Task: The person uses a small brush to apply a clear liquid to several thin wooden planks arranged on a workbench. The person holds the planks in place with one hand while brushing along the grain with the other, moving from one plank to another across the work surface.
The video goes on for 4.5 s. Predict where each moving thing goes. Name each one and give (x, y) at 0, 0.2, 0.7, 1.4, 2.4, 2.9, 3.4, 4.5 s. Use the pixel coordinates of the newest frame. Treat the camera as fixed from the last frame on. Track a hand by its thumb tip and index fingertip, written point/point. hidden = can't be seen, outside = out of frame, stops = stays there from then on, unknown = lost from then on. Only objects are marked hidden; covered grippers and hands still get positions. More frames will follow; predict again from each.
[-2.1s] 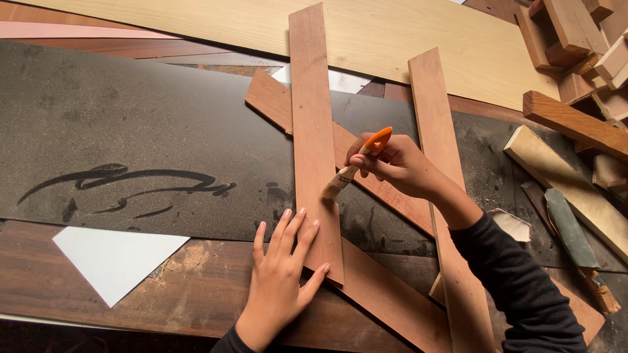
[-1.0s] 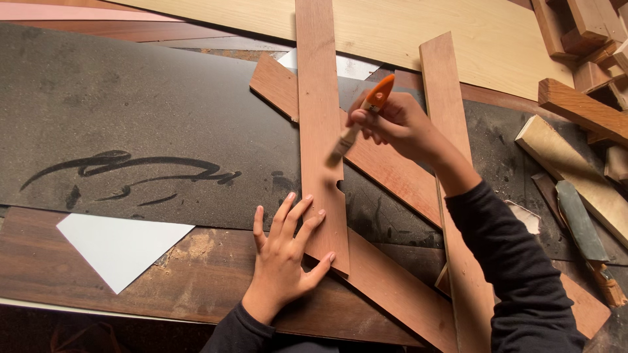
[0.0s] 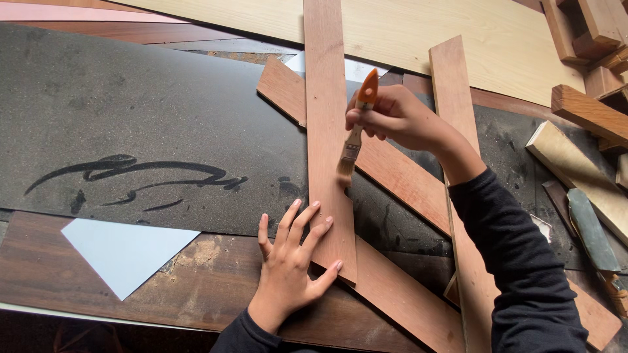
small paintbrush with orange-tipped handle: (358, 127) (349, 107) (376, 98) (361, 67) (356, 78) (374, 61) (391, 39) (361, 98)
right hand: (354, 117)/(352, 123) (344, 106)/(341, 109) (372, 85)/(366, 100) (361, 55)/(352, 68) (352, 65)/(350, 77) (371, 45)/(368, 62) (390, 29)/(386, 34) (361, 77)/(357, 96)

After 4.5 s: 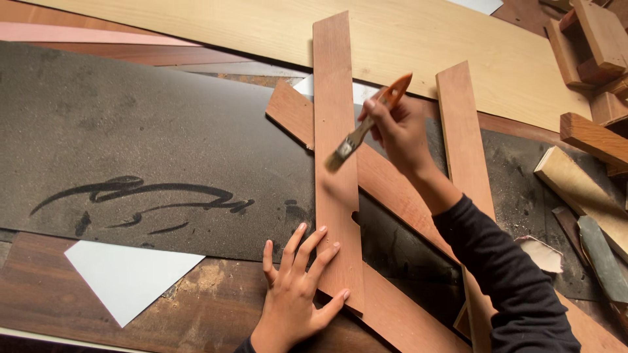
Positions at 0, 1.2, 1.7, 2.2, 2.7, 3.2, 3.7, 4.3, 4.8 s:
small paintbrush with orange-tipped handle: (368, 123) (400, 111) (377, 176) (358, 89) (342, 86) (347, 114) (338, 84) (337, 86) (335, 78)
left hand: (347, 293)/(336, 247) (350, 292)/(339, 246) (348, 294)/(337, 247) (350, 296)/(339, 249) (352, 297)/(341, 250) (351, 295)/(339, 247) (352, 295)/(340, 246) (354, 300)/(341, 251) (358, 303)/(344, 254)
right hand: (369, 103)/(364, 121) (406, 104)/(396, 106) (380, 159)/(374, 170) (356, 81)/(352, 83) (336, 71)/(335, 77) (347, 102)/(341, 109) (336, 68)/(334, 78) (338, 78)/(332, 85) (337, 65)/(330, 75)

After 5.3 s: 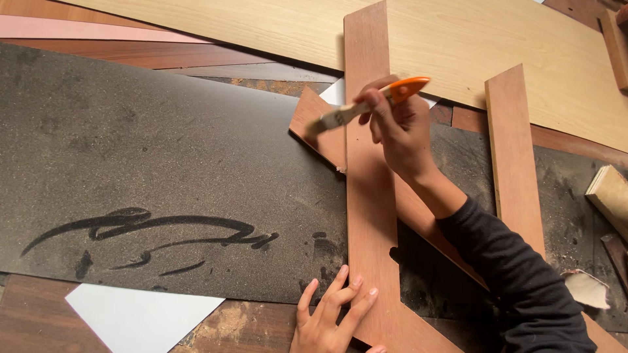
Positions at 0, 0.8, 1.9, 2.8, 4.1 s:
small paintbrush with orange-tipped handle: (366, 106) (355, 112) (364, 98) (371, 128) (462, 279)
left hand: (383, 345)/(369, 295) (364, 297)/(363, 239) (361, 294)/(358, 245) (362, 292)/(358, 244) (354, 278)/(356, 249)
right hand: (371, 95)/(357, 103) (362, 100)/(352, 106) (370, 86)/(358, 93) (373, 116)/(366, 119) (472, 275)/(461, 267)

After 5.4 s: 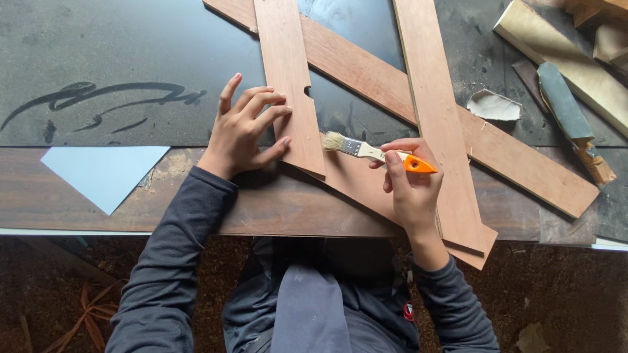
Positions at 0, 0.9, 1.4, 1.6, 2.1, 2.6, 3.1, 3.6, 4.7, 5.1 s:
small paintbrush with orange-tipped handle: (379, 154) (378, 133) (382, 132) (369, 160) (382, 145) (378, 131) (369, 148) (377, 171) (385, 152) (387, 151)
left hand: (291, 137)/(287, 113) (298, 154)/(290, 113) (308, 182)/(305, 164) (312, 189)/(311, 174) (313, 184)/(309, 178) (316, 186)/(308, 176) stops
right hand: (391, 154)/(388, 150) (381, 115)/(375, 124) (395, 120)/(387, 123) (377, 140)/(369, 146) (396, 130)/(389, 134) (390, 127)/(381, 125) (374, 136)/(368, 136) (384, 153)/(378, 157) (396, 137)/(383, 141) (397, 138)/(387, 139)

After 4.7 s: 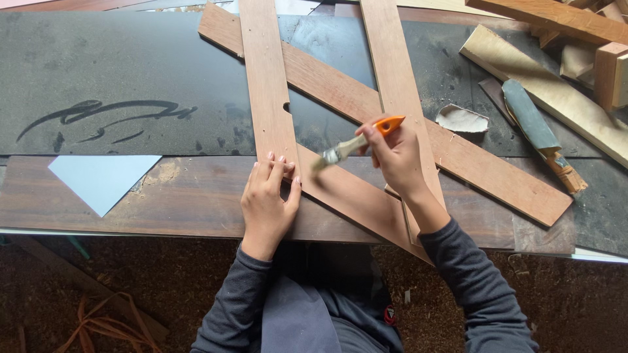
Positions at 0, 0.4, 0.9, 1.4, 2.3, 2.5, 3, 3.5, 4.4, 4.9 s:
small paintbrush with orange-tipped handle: (358, 142) (361, 142) (363, 164) (370, 148) (381, 142) (389, 160) (390, 147) (389, 172) (413, 160) (403, 166)
left hand: (296, 178)/(288, 165) (296, 177)/(289, 165) (297, 177)/(286, 159) (314, 190)/(304, 169) (321, 198)/(316, 180) stops
right hand: (366, 127)/(357, 133) (368, 129)/(361, 132) (368, 145)/(365, 152) (377, 135)/(371, 137) (388, 140)/(382, 136) (396, 148)/(388, 151) (397, 145)/(390, 141) (393, 163)/(388, 161) (422, 156)/(416, 153) (403, 163)/(401, 158)

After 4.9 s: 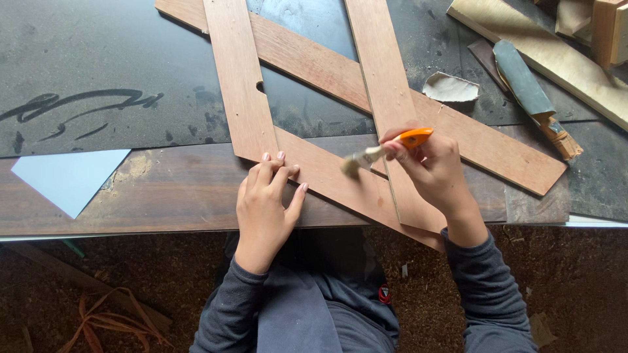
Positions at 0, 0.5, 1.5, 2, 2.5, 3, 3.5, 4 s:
small paintbrush with orange-tipped handle: (387, 149) (390, 181) (401, 148) (402, 179) (411, 171) (404, 153) (410, 165) (413, 153)
left hand: (303, 186)/(294, 170) (303, 186)/(294, 170) (304, 187)/(293, 169) (305, 188)/(294, 170) (305, 187)/(294, 169) (304, 186)/(293, 169) (313, 191)/(295, 169) (393, 245)/(385, 209)
right hand: (386, 146)/(385, 141) (386, 169)/(386, 167) (402, 147)/(401, 141) (396, 174)/(395, 170) (405, 166)/(401, 165) (402, 148)/(405, 143) (410, 147)/(414, 148) (405, 133)/(414, 138)

